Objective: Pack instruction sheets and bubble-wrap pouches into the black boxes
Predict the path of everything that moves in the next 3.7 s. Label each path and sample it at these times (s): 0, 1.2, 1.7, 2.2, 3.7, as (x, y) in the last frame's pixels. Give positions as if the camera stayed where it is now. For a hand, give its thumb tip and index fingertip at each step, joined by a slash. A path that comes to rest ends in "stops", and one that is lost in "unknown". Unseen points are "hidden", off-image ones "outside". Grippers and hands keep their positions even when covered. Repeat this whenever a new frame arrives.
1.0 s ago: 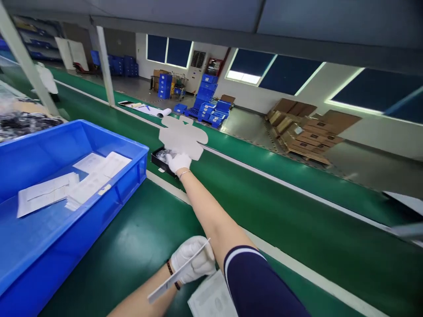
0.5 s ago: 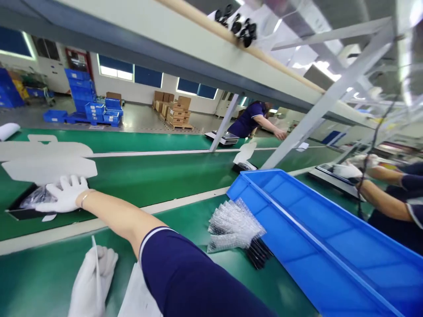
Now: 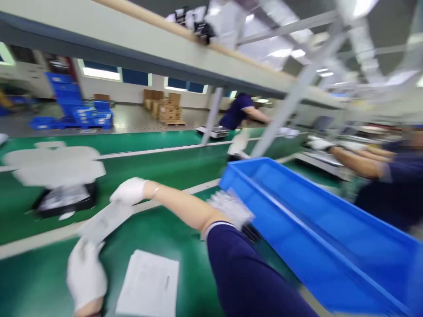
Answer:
white instruction sheet: (106, 222) (116, 170) stops
white instruction sheet: (151, 284) (156, 269) (139, 248) (184, 276) hidden
bubble-wrap pouch: (222, 225) (222, 225) (215, 226) (203, 211) (149, 216)
left hand: (99, 243)/(94, 242) (114, 239)/(117, 228) (134, 253)/(135, 253) (164, 273)/(168, 275) unknown
right hand: (125, 201)/(120, 206) (156, 250)/(157, 248) (200, 225)/(197, 224) (220, 217)/(218, 220) (155, 216)/(147, 209)

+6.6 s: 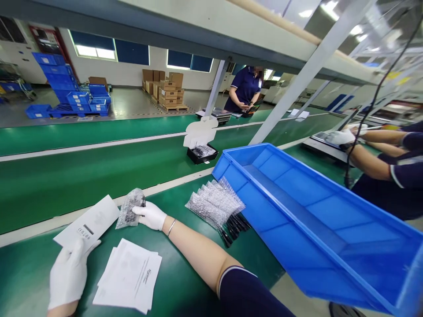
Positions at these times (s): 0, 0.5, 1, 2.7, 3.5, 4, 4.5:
white instruction sheet: hidden hidden hidden (33, 254) hidden outside outside
bubble-wrap pouch: (131, 208) (129, 210) (129, 211) (118, 212) outside outside outside
right hand: (130, 210)/(128, 204) (129, 211)/(128, 204) (130, 211)/(127, 205) (138, 201)/(138, 199) (16, 189)/(23, 180) (22, 204)/(46, 185) (51, 195)/(67, 176)

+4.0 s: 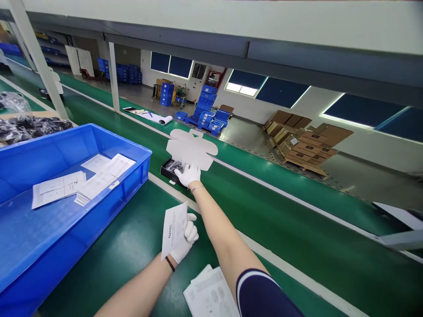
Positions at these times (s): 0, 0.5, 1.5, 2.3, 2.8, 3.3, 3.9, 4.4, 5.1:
white instruction sheet: (174, 229) (184, 239) (216, 239) (239, 188) (252, 190) (265, 201) (320, 234) stops
white instruction sheet: (214, 297) (214, 297) (214, 297) (214, 297) (214, 297) (214, 297) (214, 297) outside outside
bubble-wrap pouch: (177, 168) (191, 177) (272, 221) stops
left hand: (184, 219)/(194, 219) (187, 220)/(194, 219) (188, 216)/(189, 219) (194, 223)/(194, 215) (195, 223)/(196, 218) (196, 224)/(196, 219) (197, 225)/(197, 220) (225, 285)/(232, 262) outside
right hand: (175, 170)/(187, 167) (188, 176)/(199, 170) (222, 199)/(217, 191) (244, 185)/(239, 183) (259, 191)/(258, 185) (273, 216)/(270, 215) (272, 247)/(272, 240) (245, 309)/(242, 316) outside

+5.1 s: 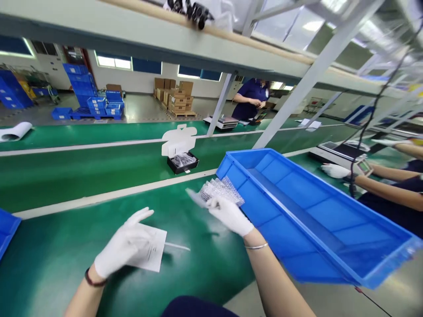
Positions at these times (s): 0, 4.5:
white instruction sheet: (162, 243) (112, 197)
left hand: (150, 238)/(153, 240) (102, 206)/(107, 197)

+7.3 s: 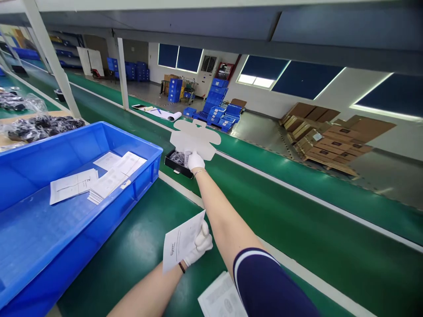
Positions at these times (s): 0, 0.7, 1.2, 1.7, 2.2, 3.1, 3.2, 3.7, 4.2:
white instruction sheet: (183, 240) (216, 245) (218, 173) (223, 167) (288, 200) stops
white instruction sheet: (222, 300) (222, 300) (222, 300) (222, 300) (222, 300) (222, 300) outside outside (244, 289)
bubble-wrap pouch: (183, 158) (200, 166) (237, 188) stops
left hand: (195, 223)/(204, 232) (198, 211)/(200, 220) (195, 212)/(189, 203) (200, 214)/(195, 205) (201, 215)/(198, 208) (227, 267)/(241, 256) (226, 265)/(239, 254) outside (245, 281)/(240, 285)
right hand: (191, 155)/(195, 151) (193, 165)/(202, 159) (230, 176)/(225, 173) (232, 169)/(229, 166) (244, 221)/(243, 216) (265, 304)/(255, 294) (269, 307)/(259, 296) (273, 315)/(265, 308) outside

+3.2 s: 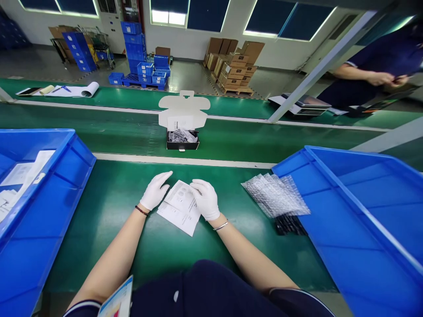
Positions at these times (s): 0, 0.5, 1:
white instruction sheet: (183, 206) (190, 206) (171, 187)
left hand: (166, 184)/(172, 174) (181, 199)/(185, 197) (168, 182)/(172, 187)
right hand: (192, 188)/(188, 187) (194, 189)/(191, 189) (278, 202)/(279, 205)

